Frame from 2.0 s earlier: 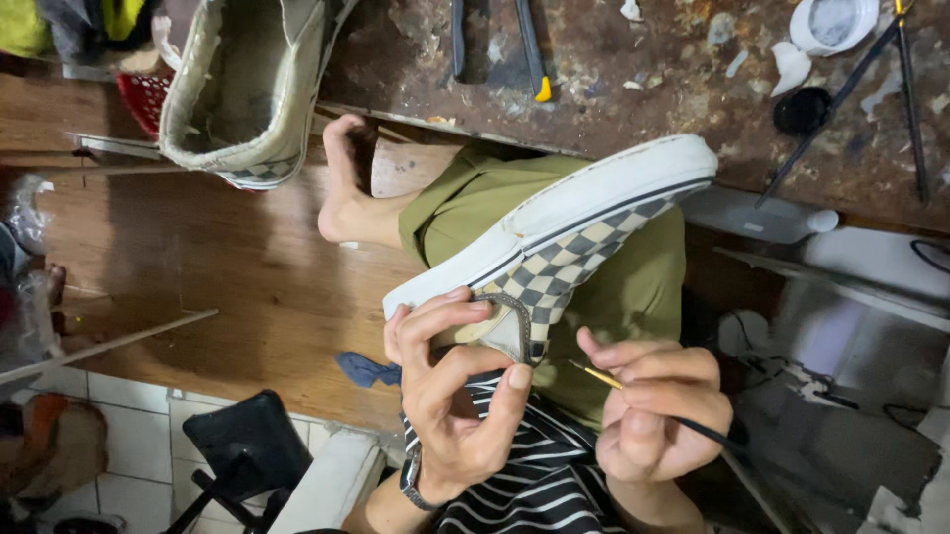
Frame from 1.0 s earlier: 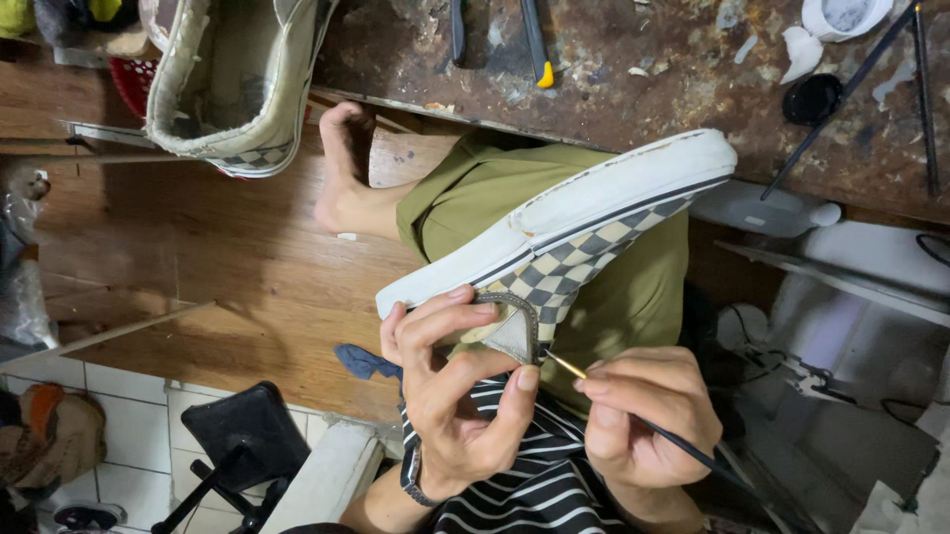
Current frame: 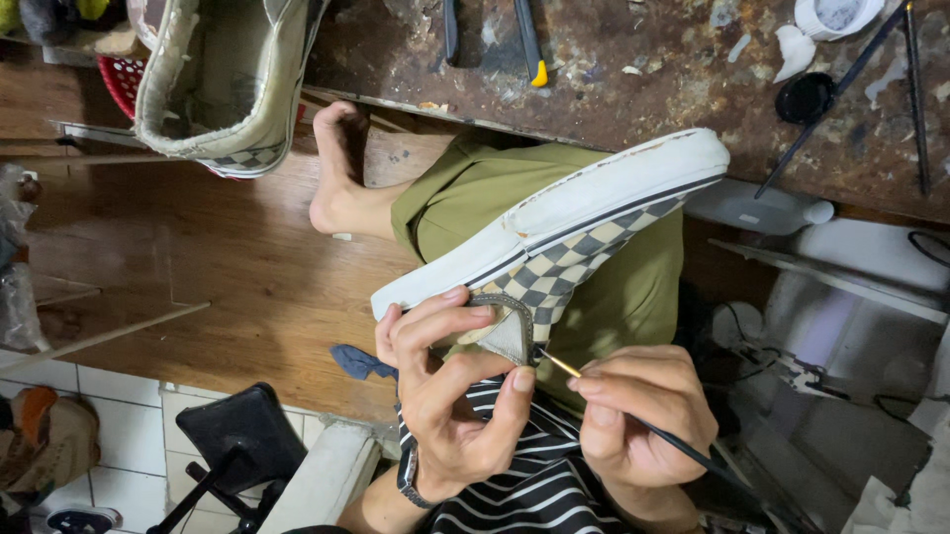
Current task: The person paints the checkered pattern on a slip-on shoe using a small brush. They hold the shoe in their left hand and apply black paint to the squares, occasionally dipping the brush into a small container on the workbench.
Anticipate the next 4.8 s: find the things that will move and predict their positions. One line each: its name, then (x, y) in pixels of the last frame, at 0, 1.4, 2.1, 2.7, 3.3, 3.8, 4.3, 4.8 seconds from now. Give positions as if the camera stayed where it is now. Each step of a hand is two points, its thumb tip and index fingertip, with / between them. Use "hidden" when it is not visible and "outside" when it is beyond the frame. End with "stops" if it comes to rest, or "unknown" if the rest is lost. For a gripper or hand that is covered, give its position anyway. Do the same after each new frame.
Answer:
checkered slip-on shoe: (545, 252) (544, 253) (543, 251) (542, 252) (556, 287) (581, 288) (574, 340) outside
thin black paintbrush: (663, 435) (666, 431) (684, 430) (688, 432) (833, 484) (692, 451) (735, 420) (890, 311)
left hand: (525, 369)/(519, 375) (523, 368)/(518, 374) (523, 369)/(518, 373) (523, 369)/(518, 375) (453, 390)/(456, 399) (547, 406)/(551, 415) (409, 353)/(576, 134) outside/(480, 249)
right hand: (604, 399)/(593, 383) (599, 391)/(588, 377) (611, 396)/(598, 383) (611, 392)/(599, 379) (800, 461)/(816, 436) (629, 412)/(751, 380) (675, 387)/(795, 347) (878, 283)/outside

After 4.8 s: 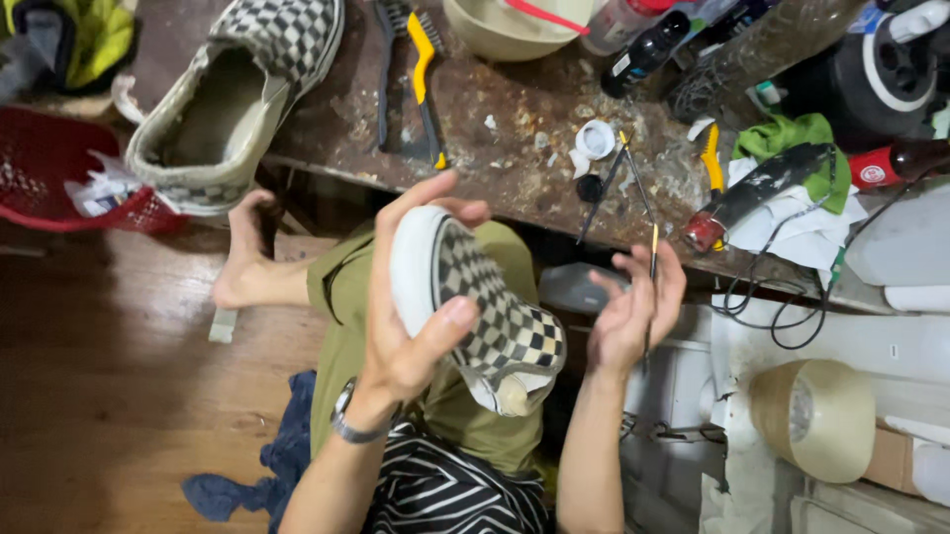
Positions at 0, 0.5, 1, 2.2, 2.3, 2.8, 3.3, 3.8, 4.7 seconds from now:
checkered slip-on shoe: (482, 314) (504, 269) (502, 241) (262, 333) (272, 342) outside outside outside outside
thin black paintbrush: (652, 294) (691, 185) (678, 185) (578, 264) (576, 270) (568, 417) (482, 486) (458, 508) (459, 506)
left hand: (467, 309)/(444, 182) (480, 252)/(441, 169) (476, 230)/(439, 162) (240, 329)/(108, 206) (250, 332)/(149, 199) outside outside outside outside
right hand: (641, 277)/(664, 247) (644, 179)/(624, 183) (636, 177)/(620, 184) (528, 279)/(562, 252) (529, 286)/(571, 259) (481, 453)/(550, 404) (423, 483)/(485, 470) (380, 502)/(455, 491) (384, 504)/(447, 487)

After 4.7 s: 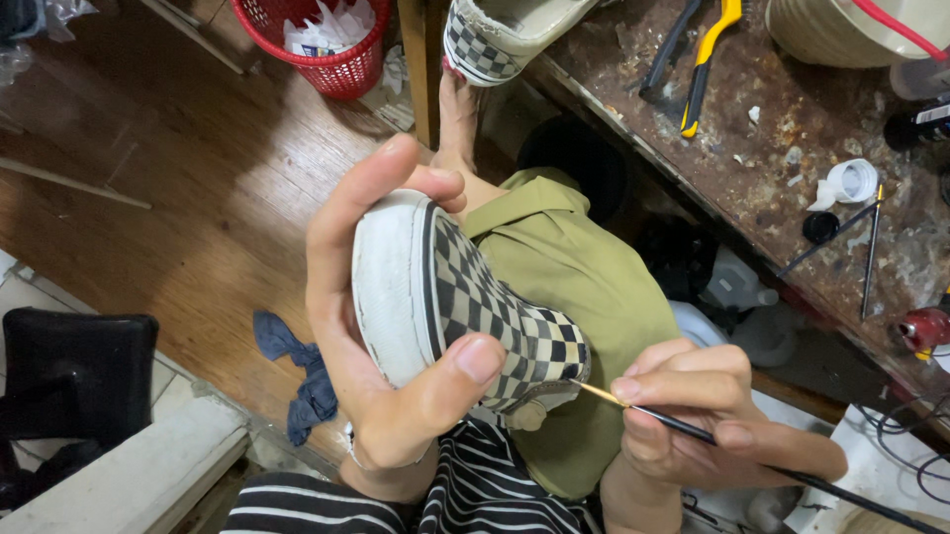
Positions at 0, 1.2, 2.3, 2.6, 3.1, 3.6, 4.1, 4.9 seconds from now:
checkered slip-on shoe: (472, 314) (478, 310) (483, 312) (483, 311) (484, 307) stops
thin black paintbrush: (745, 449) (746, 444) (754, 443) (750, 448) (755, 441) (755, 442) (763, 440) (757, 449)
left hand: (480, 346)/(397, 153) (487, 353)/(399, 160) (498, 355)/(396, 164) stops
right hand: (632, 409)/(736, 426) (636, 407)/(738, 427) (649, 400)/(747, 424) (643, 410)/(745, 426) (649, 405)/(750, 424) (649, 399)/(750, 423) (657, 400)/(755, 421) (641, 406)/(744, 429)

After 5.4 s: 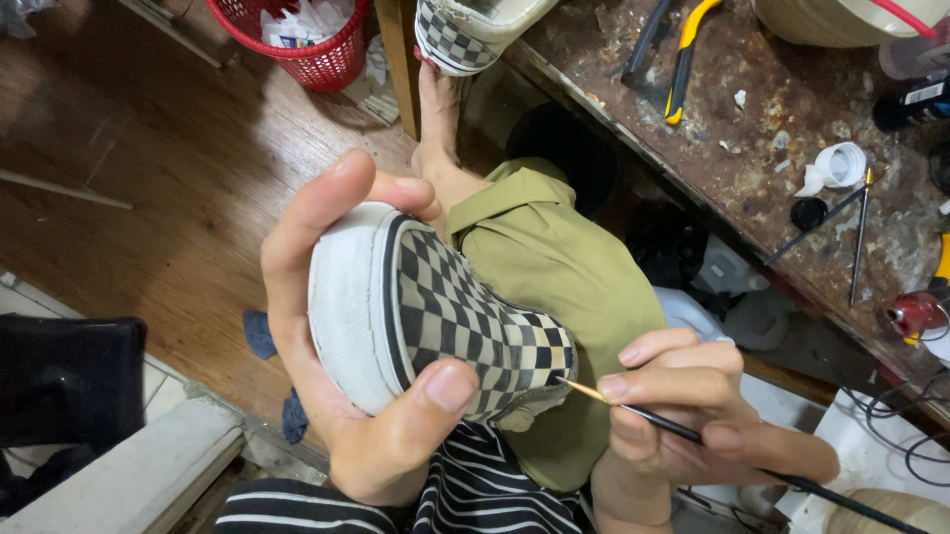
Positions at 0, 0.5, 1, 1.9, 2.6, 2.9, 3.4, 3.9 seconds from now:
checkered slip-on shoe: (444, 322) (443, 321) (441, 319) (443, 318) (445, 317) (444, 318) (386, 377) (581, 414)
thin black paintbrush: (733, 452) (733, 448) (732, 448) (739, 451) (741, 450) (740, 450) (885, 392) (925, 349)
left hand: (456, 371)/(347, 173) (455, 375)/(349, 172) (452, 369)/(345, 173) (452, 368)/(347, 168) (455, 368)/(351, 169) (454, 370)/(346, 165) (374, 462)/(181, 240) (585, 513)/(420, 515)
right hand: (622, 413)/(720, 430) (624, 404)/(725, 431) (623, 407)/(725, 431) (628, 407)/(741, 437) (629, 410)/(732, 438) (629, 402)/(723, 431) (824, 367)/(885, 376) (862, 315)/(914, 327)

